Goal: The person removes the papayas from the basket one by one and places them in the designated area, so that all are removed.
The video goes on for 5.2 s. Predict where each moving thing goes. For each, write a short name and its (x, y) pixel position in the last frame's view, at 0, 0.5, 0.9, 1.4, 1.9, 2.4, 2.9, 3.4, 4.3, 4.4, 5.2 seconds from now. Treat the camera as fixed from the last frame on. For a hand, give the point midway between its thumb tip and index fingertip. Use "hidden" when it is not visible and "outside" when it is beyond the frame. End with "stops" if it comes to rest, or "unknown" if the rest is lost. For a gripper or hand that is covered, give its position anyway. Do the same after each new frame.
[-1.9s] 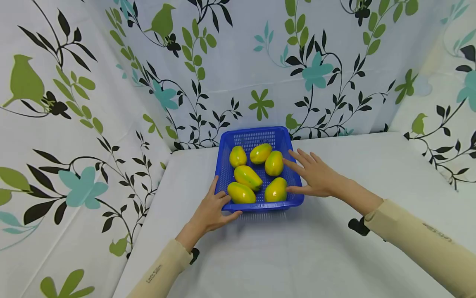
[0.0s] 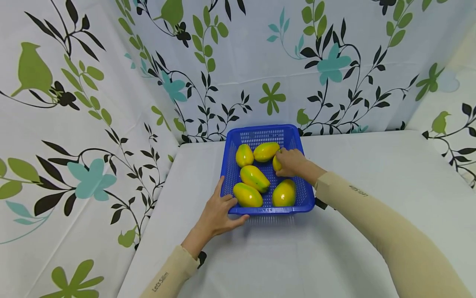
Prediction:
yellow papaya: (280, 164) (279, 156) (284, 142) (299, 131) (310, 134) (311, 145) (308, 150) stops
right hand: (273, 166) (272, 160) (276, 145) (292, 134) (304, 136) (305, 147) (302, 152) (302, 154) (293, 134) (288, 134) (255, 153)

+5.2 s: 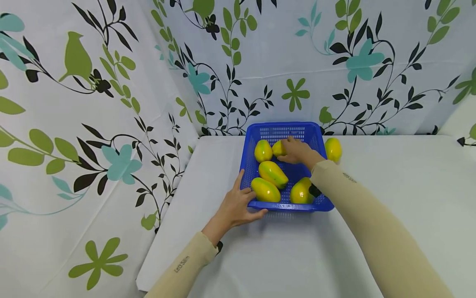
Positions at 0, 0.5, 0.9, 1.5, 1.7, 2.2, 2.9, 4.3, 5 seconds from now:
long yellow-green papaya: (283, 148) (283, 147) (283, 147) (284, 149) (284, 146) (290, 140) (309, 134) (353, 149) (349, 156)
right hand: (276, 149) (274, 148) (273, 147) (274, 148) (273, 146) (281, 140) (300, 133) (343, 150) (339, 156)

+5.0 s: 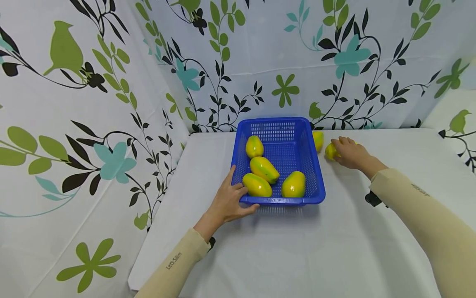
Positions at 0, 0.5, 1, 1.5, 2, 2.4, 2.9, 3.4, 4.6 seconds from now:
long yellow-green papaya: (337, 151) (361, 166) stops
plump yellow papaya: (294, 185) (294, 185) (294, 185) (294, 189) (293, 188) (291, 188) (293, 189) (293, 185) (327, 159)
right hand: (328, 151) (325, 145) (300, 155) (282, 183) (282, 191) (280, 189) (283, 190) (283, 186) (320, 161)

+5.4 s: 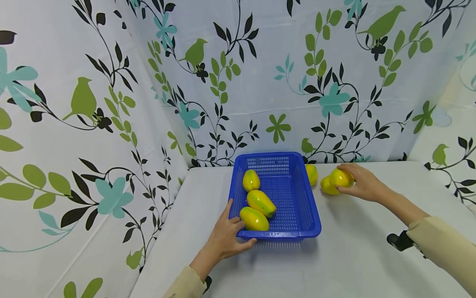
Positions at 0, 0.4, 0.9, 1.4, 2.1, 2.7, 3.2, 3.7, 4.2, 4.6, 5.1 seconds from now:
plump yellow papaya: (341, 178) (340, 172) (339, 166) (340, 169) (337, 177) (337, 179) stops
right hand: (332, 177) (333, 171) (332, 164) (334, 167) (330, 174) (326, 169) (303, 160) (266, 170) (252, 174) (247, 180) (243, 179)

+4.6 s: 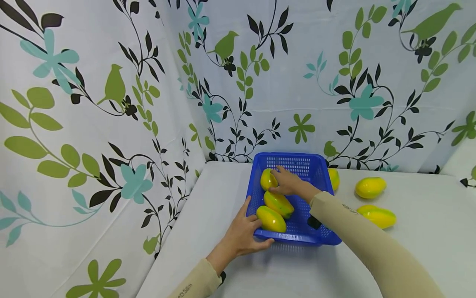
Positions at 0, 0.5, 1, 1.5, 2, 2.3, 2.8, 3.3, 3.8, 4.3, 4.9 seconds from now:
yellow papaya: (269, 180) (268, 179) (267, 179) (269, 177) (276, 182) (279, 183) (291, 188) (316, 184) (340, 185) (344, 193) (342, 203)
right hand: (266, 180) (261, 178) (261, 177) (263, 174) (269, 179) (272, 180) (285, 187) (311, 184) (335, 184) (338, 192) (333, 200)

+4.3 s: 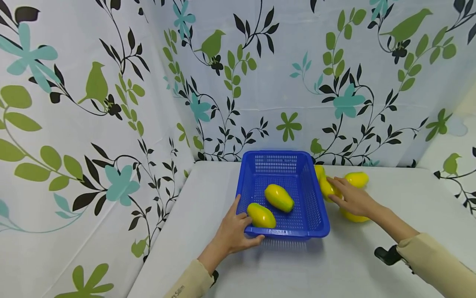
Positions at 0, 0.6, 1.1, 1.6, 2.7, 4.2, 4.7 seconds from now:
yellow papaya: (329, 189) (328, 197) stops
green-streaked yellow papaya: (279, 198) (279, 198) (279, 198) (279, 198) (279, 198) (279, 196) (293, 189)
right hand: (324, 188) (319, 196) (319, 197) (323, 178) (274, 198) (275, 196) (292, 190)

